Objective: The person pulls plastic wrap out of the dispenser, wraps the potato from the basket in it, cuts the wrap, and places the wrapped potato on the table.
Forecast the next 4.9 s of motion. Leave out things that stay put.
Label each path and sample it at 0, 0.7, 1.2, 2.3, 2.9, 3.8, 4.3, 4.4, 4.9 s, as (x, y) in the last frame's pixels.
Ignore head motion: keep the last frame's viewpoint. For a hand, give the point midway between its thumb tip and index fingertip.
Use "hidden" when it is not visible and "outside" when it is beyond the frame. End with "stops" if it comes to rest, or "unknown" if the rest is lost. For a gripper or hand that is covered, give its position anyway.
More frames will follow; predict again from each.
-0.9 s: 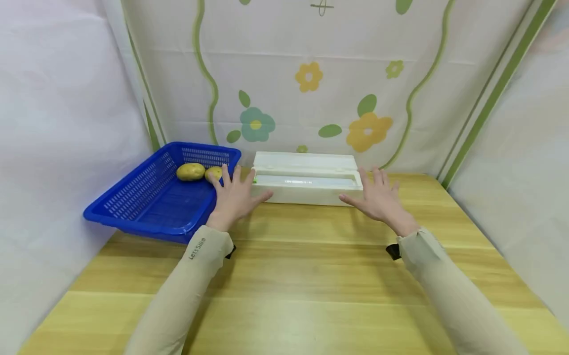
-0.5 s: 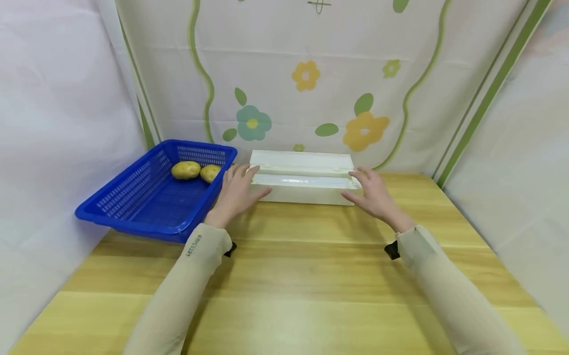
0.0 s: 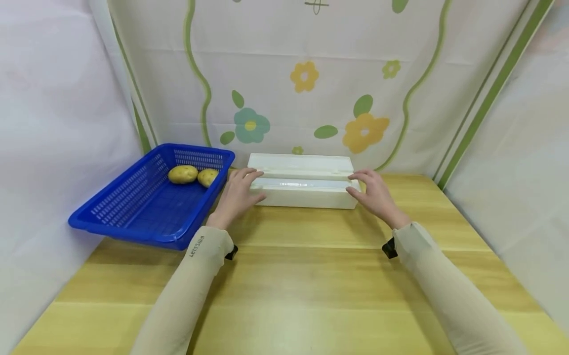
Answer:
left hand: (263, 183) (261, 183) (260, 183) (258, 180) (258, 173) (259, 169) (260, 167) stops
right hand: (349, 184) (343, 186) (342, 187) (343, 185) (349, 177) (353, 173) stops

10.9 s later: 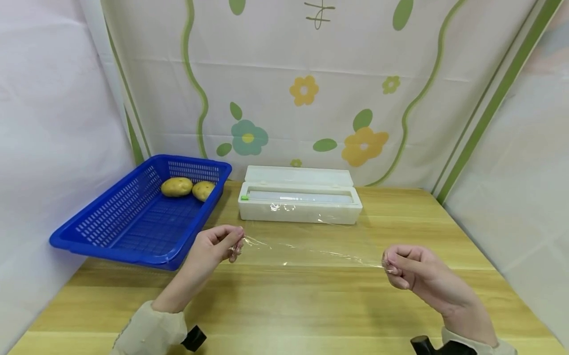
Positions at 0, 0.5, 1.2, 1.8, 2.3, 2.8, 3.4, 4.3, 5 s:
clear plastic wrap sheet: (307, 236) (306, 239) (304, 239) (304, 246) (304, 250) (303, 255) stops
left hand: (242, 236) (242, 237) (246, 253) (248, 271) (247, 272) (248, 279) (248, 271) (255, 244) (285, 174)
right hand: (394, 267) (391, 268) (379, 268) (375, 277) (371, 280) (374, 283) (372, 270) (363, 214) (351, 202)

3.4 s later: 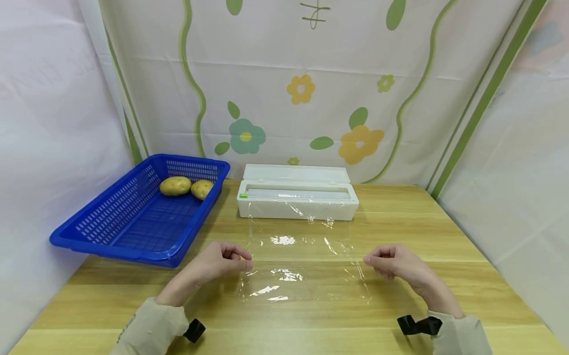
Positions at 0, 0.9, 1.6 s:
left hand: (248, 266) (255, 240) (283, 170)
right hand: (369, 264) (359, 210) (348, 199)

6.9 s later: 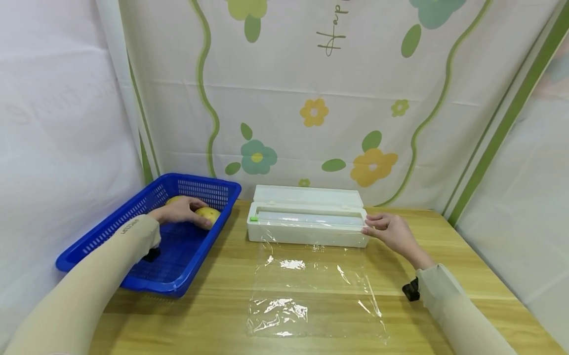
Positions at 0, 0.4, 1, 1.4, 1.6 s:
yellow potato: (206, 217) (204, 215) (197, 195) (200, 187) (209, 184)
left hand: (206, 216) (202, 213) (193, 192) (194, 184) (204, 182)

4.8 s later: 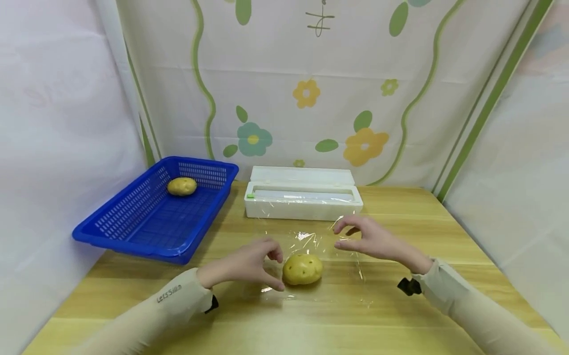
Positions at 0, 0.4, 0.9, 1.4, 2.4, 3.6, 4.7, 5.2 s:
clear plastic wrap sheet: (307, 249) (307, 249) (307, 249) (302, 248) (303, 243) (301, 238) (300, 231) (299, 231)
yellow potato: (302, 269) (302, 269) (302, 269) (302, 269) (302, 267) (300, 262) (301, 253) (300, 253)
left hand: (283, 278) (276, 299) (277, 303) (276, 292) (275, 277) (276, 266) (291, 260) (293, 256)
right hand: (336, 242) (318, 252) (313, 252) (310, 263) (303, 277) (305, 264) (308, 247) (308, 246)

